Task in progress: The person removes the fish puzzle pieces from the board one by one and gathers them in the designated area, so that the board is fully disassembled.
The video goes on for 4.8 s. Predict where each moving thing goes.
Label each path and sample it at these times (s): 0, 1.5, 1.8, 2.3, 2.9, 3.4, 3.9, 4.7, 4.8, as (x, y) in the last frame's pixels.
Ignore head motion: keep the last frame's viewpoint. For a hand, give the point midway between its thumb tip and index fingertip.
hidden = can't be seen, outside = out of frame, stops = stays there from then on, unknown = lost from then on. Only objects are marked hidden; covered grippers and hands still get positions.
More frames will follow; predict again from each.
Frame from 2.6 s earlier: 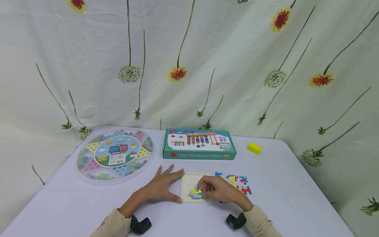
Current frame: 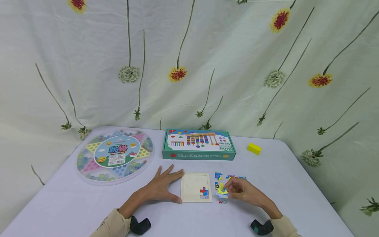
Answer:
yellow and blue puzzle piece: (223, 191) (237, 198) (237, 200) (237, 200) (238, 200) (237, 199) hidden hidden hidden
right hand: (219, 192) (233, 197) (232, 198) (233, 199) (233, 199) (231, 194) (208, 186) (198, 192) (198, 192)

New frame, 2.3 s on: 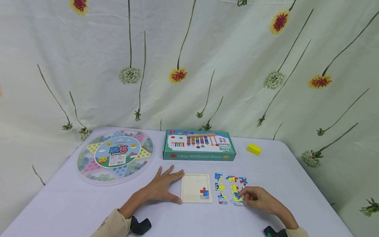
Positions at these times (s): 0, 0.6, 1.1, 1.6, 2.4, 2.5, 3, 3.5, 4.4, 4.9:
right hand: (233, 199) (233, 199) (231, 194) (209, 187) (198, 193) stops

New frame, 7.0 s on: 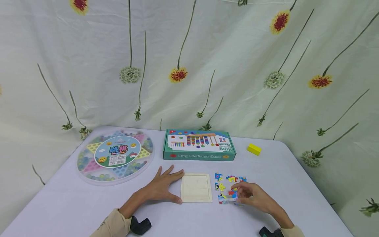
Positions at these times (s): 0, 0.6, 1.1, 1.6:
red and blue corner puzzle piece: (233, 194) (242, 196) (248, 199) hidden
right hand: (225, 193) (234, 195) (240, 198) unknown

